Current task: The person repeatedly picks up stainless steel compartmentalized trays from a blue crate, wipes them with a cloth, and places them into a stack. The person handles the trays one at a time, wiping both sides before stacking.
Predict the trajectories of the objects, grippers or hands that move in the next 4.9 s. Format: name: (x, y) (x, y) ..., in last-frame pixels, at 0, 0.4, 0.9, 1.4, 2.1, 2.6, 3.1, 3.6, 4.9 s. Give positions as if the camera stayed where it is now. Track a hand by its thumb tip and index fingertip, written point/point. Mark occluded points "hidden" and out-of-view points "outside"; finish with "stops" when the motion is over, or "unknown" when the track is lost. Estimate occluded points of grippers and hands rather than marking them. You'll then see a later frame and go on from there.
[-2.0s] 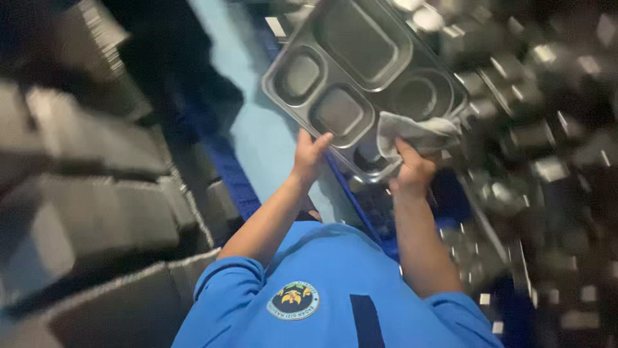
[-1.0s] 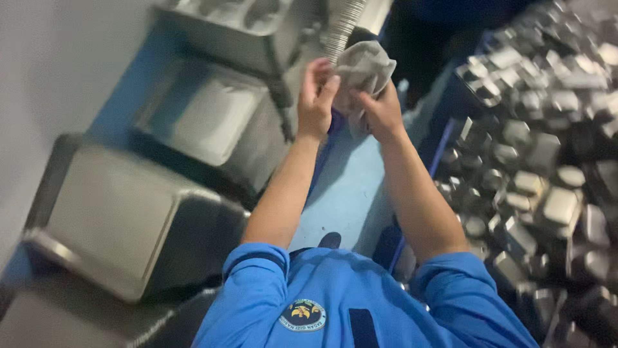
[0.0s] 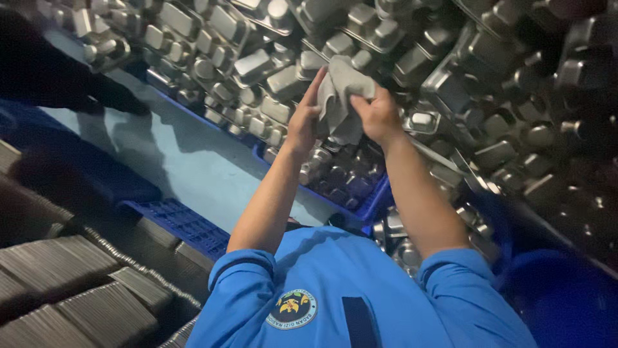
grey wiping cloth: (342, 97) (371, 115) (357, 130) (338, 117) (345, 126) (359, 112) (359, 125) (368, 124) (321, 151)
left hand: (320, 110)/(327, 69) (324, 108)/(348, 89) (336, 113)/(331, 87) (343, 92)/(346, 88) (327, 78)/(326, 73) (364, 117)/(369, 89) (339, 90)/(345, 85) (333, 93)/(337, 84) (308, 138)/(304, 119)
right hand: (349, 96)/(345, 80) (413, 104)/(415, 91) (351, 120)/(356, 114) (361, 96)/(381, 88) (389, 121)/(392, 116) (366, 109)/(370, 98) (397, 124)/(403, 122) (407, 131)/(416, 129) (345, 162)/(356, 155)

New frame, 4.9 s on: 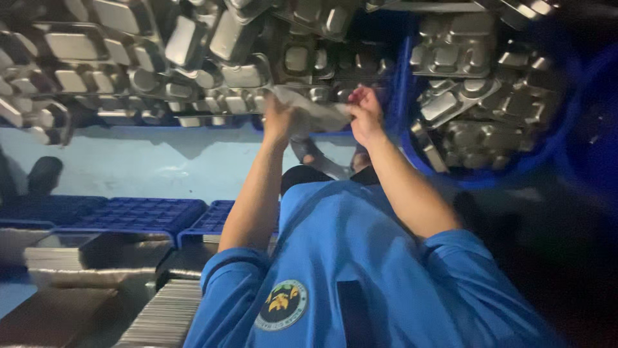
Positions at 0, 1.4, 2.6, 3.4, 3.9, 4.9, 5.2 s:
grey wiping cloth: (312, 111) (375, 132) (408, 116) (474, 103) (447, 66) (322, 130) (352, 142)
steel compartment tray: hidden (328, 94) (370, 120) (426, 102) (407, 69) outside outside
steel compartment tray: hidden hidden (298, 120) (341, 97) hidden hidden hidden
left hand: (291, 107)/(275, 87) (344, 91)/(345, 85) (322, 112)/(300, 119) (339, 93)/(341, 99) (425, 116)/(412, 46) (295, 64)/outside (281, 86)/outside
right hand: (344, 107)/(352, 92) (391, 133)/(381, 132) (396, 118)/(394, 114) (439, 125)/(451, 112) (429, 92)/(449, 52) (328, 159)/(326, 127) (337, 142)/(347, 94)

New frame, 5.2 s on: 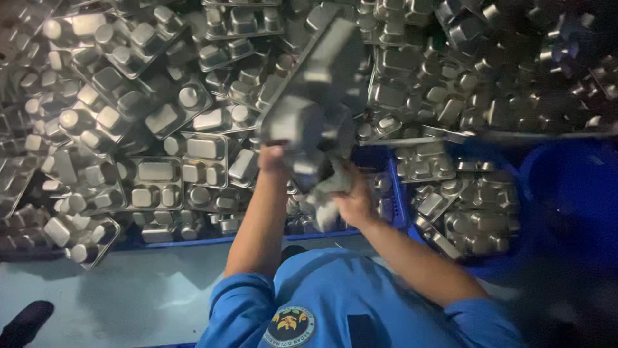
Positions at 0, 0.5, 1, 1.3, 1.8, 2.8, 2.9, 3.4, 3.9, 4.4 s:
grey wiping cloth: (330, 193) (355, 153) (403, 129) (442, 138) (406, 112) hidden hidden (413, 149) (403, 107) (359, 135)
steel compartment tray: (314, 102) (346, 109) (347, 133) (351, 159) (377, 132) (366, 131) (362, 117) (339, 112) (325, 116) (330, 132)
left hand: (280, 150)/(290, 104) (310, 177)/(324, 107) (287, 180)/(306, 125) (271, 193)/(302, 136) (345, 213)/(363, 147) (340, 214)/(381, 184) (336, 201)/(369, 164) (291, 161)/(299, 143) (292, 161)/(287, 142) (302, 180)/(298, 147)
right hand: (319, 193)/(324, 163) (335, 159)/(369, 119) (379, 130)/(406, 92) (425, 115)/(422, 107) (396, 150)/(388, 113) (421, 122)/(407, 111) (415, 124)/(414, 110) (397, 139)/(424, 135) (339, 130)/(367, 104) (354, 118)/(371, 102)

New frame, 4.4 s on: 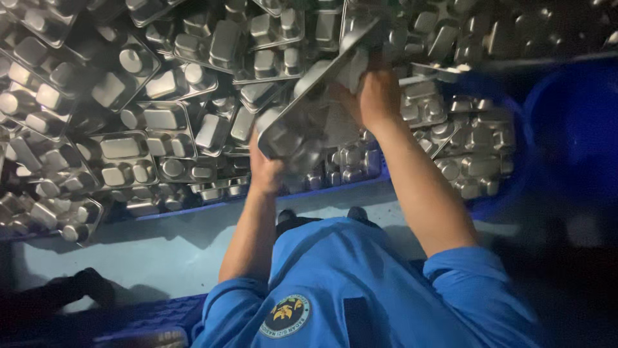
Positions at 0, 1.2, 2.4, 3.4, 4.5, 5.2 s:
grey wiping cloth: (348, 102) hidden (40, 330) (162, 217) (347, 174) (364, 167)
steel compartment tray: (314, 102) (323, 116) outside hidden hidden hidden
steel compartment tray: hidden hidden hidden hidden (331, 149) (339, 164)
left hand: (284, 161)/(279, 121) (297, 157)/(274, 125) outside (146, 237)/(149, 228) (326, 158)/(318, 151) (334, 173)/(331, 159)
right hand: (341, 81)/(361, 60) (299, 211)/(286, 178) outside (180, 188)/(168, 198) (361, 173)/(352, 171) (368, 164)/(358, 160)

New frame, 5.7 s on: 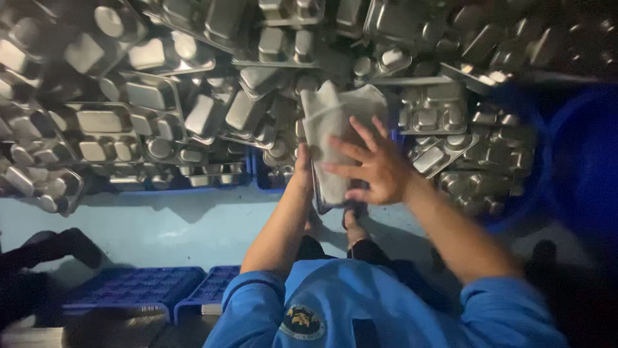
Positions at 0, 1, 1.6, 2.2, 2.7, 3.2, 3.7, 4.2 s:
grey wiping cloth: (343, 130) (340, 219) (380, 143) (366, 206) (430, 139) (377, 190) (479, 151) (447, 141)
steel compartment tray: (343, 150) (360, 93) (350, 123) (345, 127) (360, 133) (318, 116) (406, 182) (313, 192)
left hand: (297, 145)/(331, 132) (326, 173)/(334, 119) (287, 209)/(305, 149) (278, 219)/(297, 133) (305, 210)/(320, 148) (231, 175)/(258, 124) (351, 277)/(379, 177) (247, 310)/(272, 218)
right hand: (348, 196)/(325, 166) (336, 232)/(345, 201) (377, 200)/(362, 186) (357, 198)/(371, 156) (415, 142)/(443, 96) (418, 172)/(399, 160) (511, 209)/(463, 147) (463, 114)/(443, 96)

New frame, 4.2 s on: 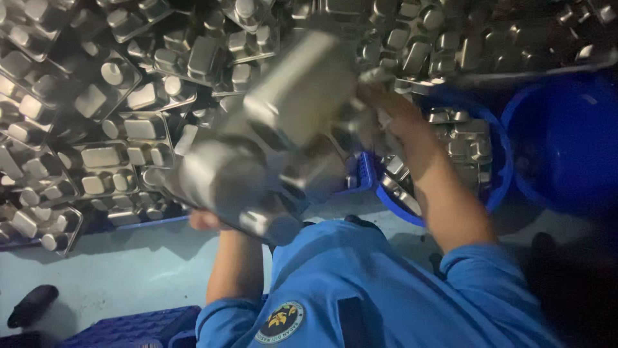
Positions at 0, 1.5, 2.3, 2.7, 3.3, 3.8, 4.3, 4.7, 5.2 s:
grey wiping cloth: (372, 102) (455, 85) (350, 131) (295, 203) (259, 169) (269, 114) (186, 168) (212, 179) (267, 143)
steel compartment tray: (275, 140) (346, 87) (351, 123) (290, 133) (185, 127) (143, 145) (121, 142) (132, 115) (166, 95)
left hand: (231, 228)/(244, 156) (275, 149)/(278, 107) (293, 166)/(302, 130) (248, 175)/(252, 147) (156, 236)/(156, 193) (105, 259)/(110, 212) (90, 248)/(88, 203) (109, 218)/(101, 183) (202, 178)/(182, 159)
right hand: (374, 77)/(364, 72) (418, 83)/(431, 75) (324, 129)/(336, 119) (284, 214)/(276, 200) (275, 128)/(254, 139) (279, 86)/(265, 94) (184, 178)/(185, 162) (208, 167)/(196, 160) (258, 120)/(252, 108)

